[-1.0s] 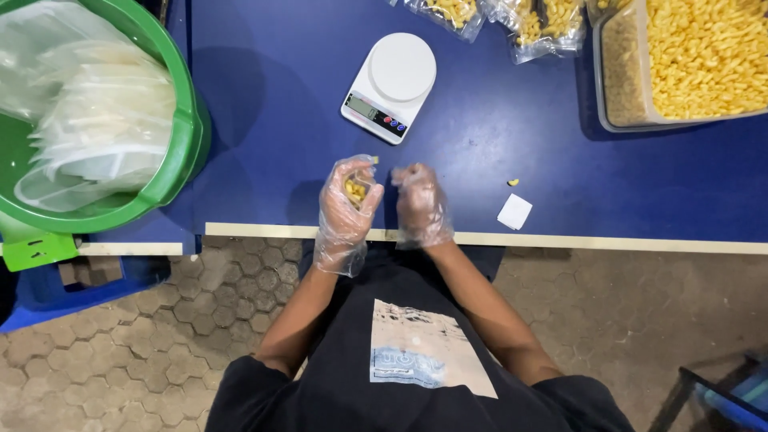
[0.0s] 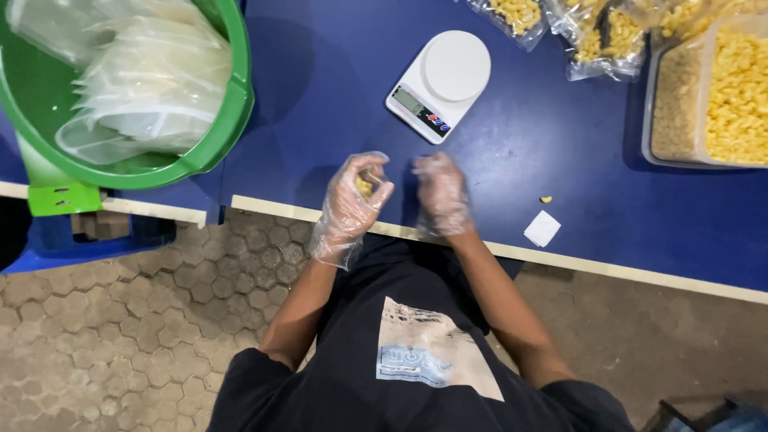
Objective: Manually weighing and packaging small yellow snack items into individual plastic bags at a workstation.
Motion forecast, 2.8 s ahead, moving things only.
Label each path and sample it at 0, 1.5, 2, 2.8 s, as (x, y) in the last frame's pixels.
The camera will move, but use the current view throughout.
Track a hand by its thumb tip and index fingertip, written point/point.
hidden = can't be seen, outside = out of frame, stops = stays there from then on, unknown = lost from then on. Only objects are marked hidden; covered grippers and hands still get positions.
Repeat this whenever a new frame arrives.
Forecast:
small clear plastic bag of yellow snacks: (366, 184) (409, 189) (443, 192) (465, 202)
left hand: (397, 184)/(387, 162) (433, 194)/(429, 172) (467, 204)/(465, 180) (489, 215)/(485, 191)
right hand: (423, 178)/(413, 163) (450, 183)/(450, 176) (539, 199)/(556, 184) (486, 203)/(493, 197)

